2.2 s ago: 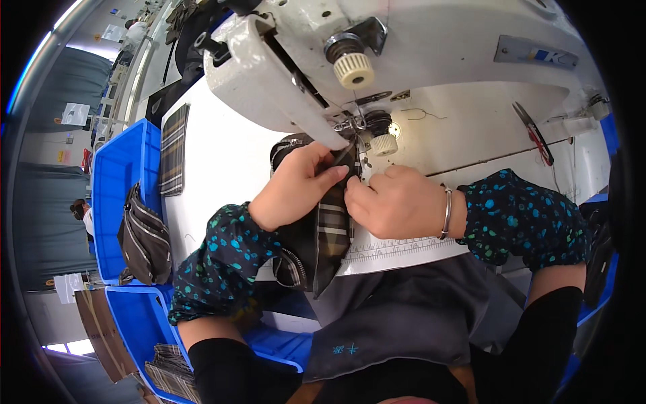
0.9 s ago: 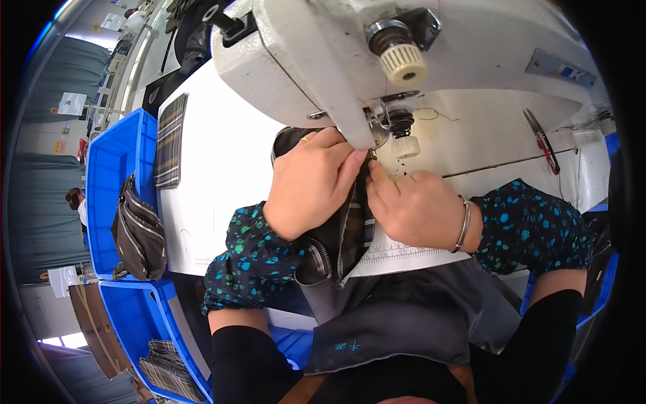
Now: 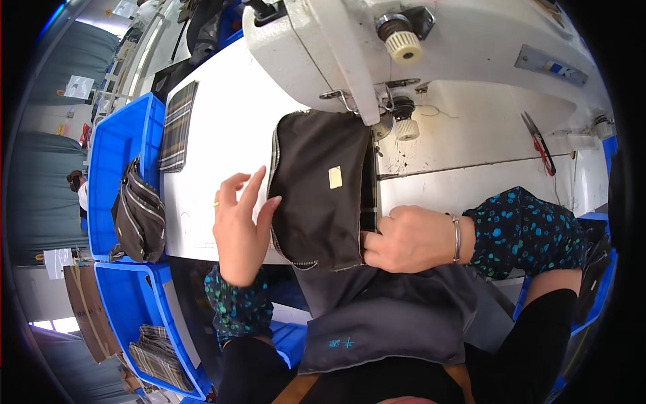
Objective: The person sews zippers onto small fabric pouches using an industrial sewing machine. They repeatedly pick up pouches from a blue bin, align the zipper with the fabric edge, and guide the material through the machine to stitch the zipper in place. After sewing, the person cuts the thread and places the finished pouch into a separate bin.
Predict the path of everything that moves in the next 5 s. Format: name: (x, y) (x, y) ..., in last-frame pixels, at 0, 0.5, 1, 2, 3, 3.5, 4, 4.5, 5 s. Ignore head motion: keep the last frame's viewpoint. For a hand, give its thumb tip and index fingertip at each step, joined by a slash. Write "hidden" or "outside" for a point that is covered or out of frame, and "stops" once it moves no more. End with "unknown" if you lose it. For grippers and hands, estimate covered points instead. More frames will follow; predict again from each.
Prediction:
dark zippered pouch with plaid backing: (321, 192) (325, 188) (321, 170) (303, 135) (322, 146) (308, 127) (306, 132) (289, 117) (286, 120)
left hand: (272, 201)/(266, 171) (353, 248)/(368, 212) (349, 234)/(376, 202) (345, 179)/(361, 150) (347, 205)/(357, 193) (347, 178)/(362, 157) (349, 177)/(363, 156) (346, 145)/(357, 128) (332, 136)/(350, 123)
right hand: (381, 256)/(379, 246) (385, 254)/(391, 239) (389, 257)/(386, 235) (384, 191)/(386, 178) (382, 207)/(383, 197) (386, 176)/(385, 169) (390, 172)/(391, 169) (394, 152)/(392, 150) (391, 158)/(390, 155)

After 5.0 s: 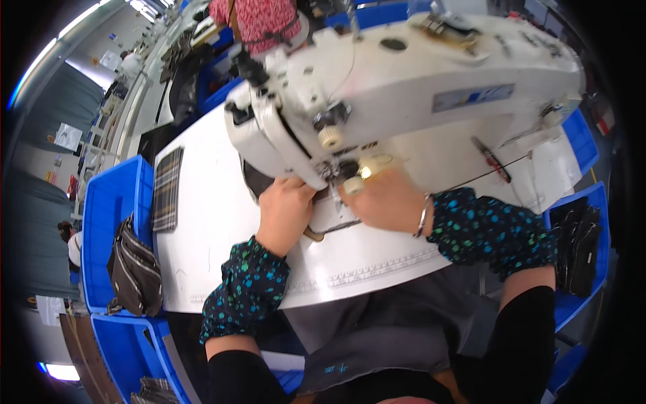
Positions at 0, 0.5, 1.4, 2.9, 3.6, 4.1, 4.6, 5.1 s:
dark zippered pouch with plaid backing: (264, 182) (332, 266) (554, 258) hidden hidden hidden hidden hidden
plaid fabric panel: (167, 190) (167, 190) (167, 190) (182, 200) (281, 226) (279, 230) (271, 242) (271, 242)
dark zippered pouch piece with tan label: (134, 271) (134, 271) (134, 271) (134, 271) (128, 276) (101, 254) (264, 331) (319, 343)
left hand: (304, 191)/(319, 178) (397, 300)/(411, 287) (326, 265)/(325, 253) (219, 203)/(214, 208) (143, 249)/(133, 251) (99, 276)/(99, 281) (191, 345)/(183, 343) (314, 339)/(327, 337)
right hand: (357, 204)/(356, 201) (358, 256)/(346, 233) (554, 268)/(562, 255) (541, 215)/(540, 206) (331, 244)/(327, 223) (332, 239)/(313, 221) (316, 333)/(301, 300) (324, 364)/(336, 337)

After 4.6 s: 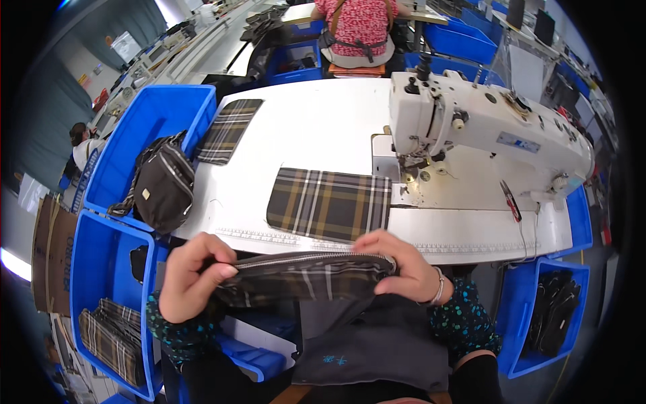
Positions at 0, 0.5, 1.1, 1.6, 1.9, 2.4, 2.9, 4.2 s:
plaid fabric panel: (329, 204) (329, 204) (329, 204) (357, 197) (373, 193) (346, 244) (349, 244) (364, 246)
dark zippered pouch piece with tan label: (308, 277) (338, 311) (348, 312) (302, 203) (321, 201) (330, 219) (328, 221) (320, 218)
left hand: (229, 267)/(221, 262) (345, 301)/(352, 306) (331, 328)/(339, 318) (229, 220)/(235, 199) (338, 181)/(345, 158) (381, 186)/(377, 179) stops
right hand: (366, 286)/(360, 252) (352, 326)/(367, 303) (385, 328)/(392, 319) (394, 256)/(397, 247) (383, 232)/(379, 223) (391, 240)/(388, 231) (396, 226)/(394, 212) (396, 227)/(394, 212)

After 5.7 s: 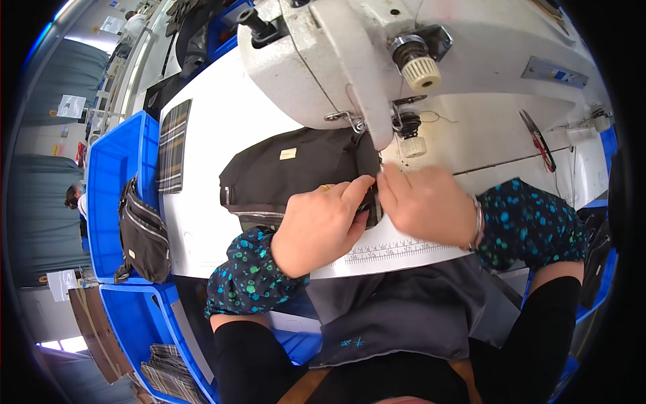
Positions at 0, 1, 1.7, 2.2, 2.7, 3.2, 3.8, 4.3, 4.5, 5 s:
plaid fabric panel: (262, 220) (267, 220) (267, 204) (266, 202) (266, 195) (262, 192) (258, 189) (305, 229) (325, 244) (335, 245)
dark zippered pouch piece with tan label: (293, 174) (290, 172) (284, 157) (280, 158) (269, 151) (267, 145) (265, 147) (270, 164) (286, 171) (296, 186)
left hand: (362, 213)/(368, 180) (371, 187)/(376, 173) (359, 179)/(371, 163) (359, 177)/(371, 164) (358, 154)/(365, 143) (351, 171)/(360, 149) (347, 173)/(362, 151) (353, 168)/(358, 148) (357, 178)/(364, 151) (358, 182)/(364, 150)
right hand: (392, 200)/(391, 184) (394, 220)/(392, 204) (390, 209)/(378, 191) (388, 212)/(381, 193) (386, 187)/(378, 167) (384, 191)/(366, 173) (380, 193)/(372, 179) (383, 182)/(377, 170) (382, 181)/(381, 173) (389, 187)/(378, 173)

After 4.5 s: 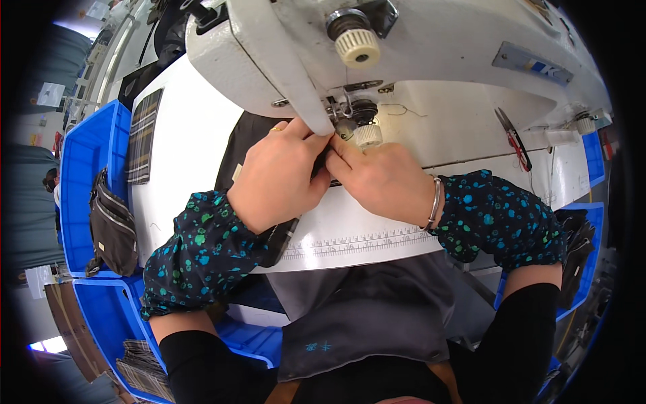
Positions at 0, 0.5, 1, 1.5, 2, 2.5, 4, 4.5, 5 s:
plaid fabric panel: (286, 237) (296, 238) (333, 230) (324, 213) (324, 161) (318, 150) (321, 235) (317, 205) (331, 191)
dark zippered pouch piece with tan label: (247, 162) (257, 178) (287, 230) (273, 218) (278, 206) (275, 199) (277, 175) (271, 165) (287, 188)
left hand: (319, 170)/(327, 143) (320, 174)/(327, 141) (325, 153)/(323, 127) (293, 170)/(286, 160) (317, 196)/(334, 168) (314, 200)/(334, 182) (330, 183)/(335, 166) (325, 149)/(330, 137) (311, 168)/(308, 144)
right hand: (345, 174)/(345, 165) (353, 180)/(342, 166) (352, 168)/(355, 164) (354, 162)/(355, 158) (346, 223)/(357, 222) (352, 245)/(362, 236) (358, 232)/(353, 210) (352, 195)/(352, 179) (338, 171)/(341, 151)

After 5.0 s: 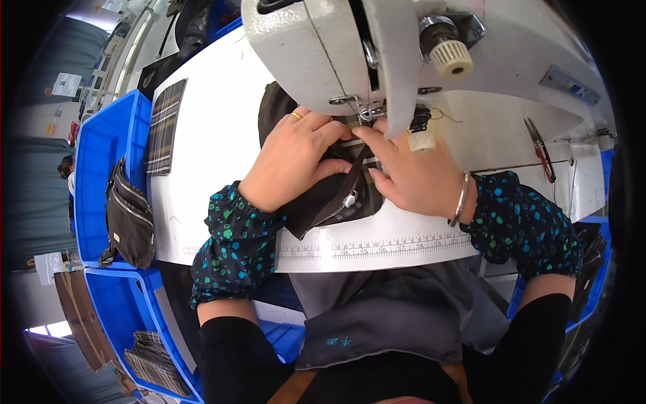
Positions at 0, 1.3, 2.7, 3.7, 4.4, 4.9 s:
plaid fabric panel: (363, 192) (336, 144) hidden hidden (261, 102) (261, 107)
dark zippered pouch piece with tan label: (318, 187) (288, 128) (283, 118) (294, 122) (270, 144) (264, 149)
left hand: (343, 168)/(341, 143) (338, 177)/(358, 163) (349, 164)/(364, 143) (339, 172)/(369, 152) (356, 162)/(361, 137) (346, 162)/(356, 138)
right hand: (371, 172)/(376, 152) (389, 182)/(386, 172) (386, 179)/(380, 159) (387, 185)/(379, 169) (389, 165)/(389, 162) (377, 189)/(370, 175)

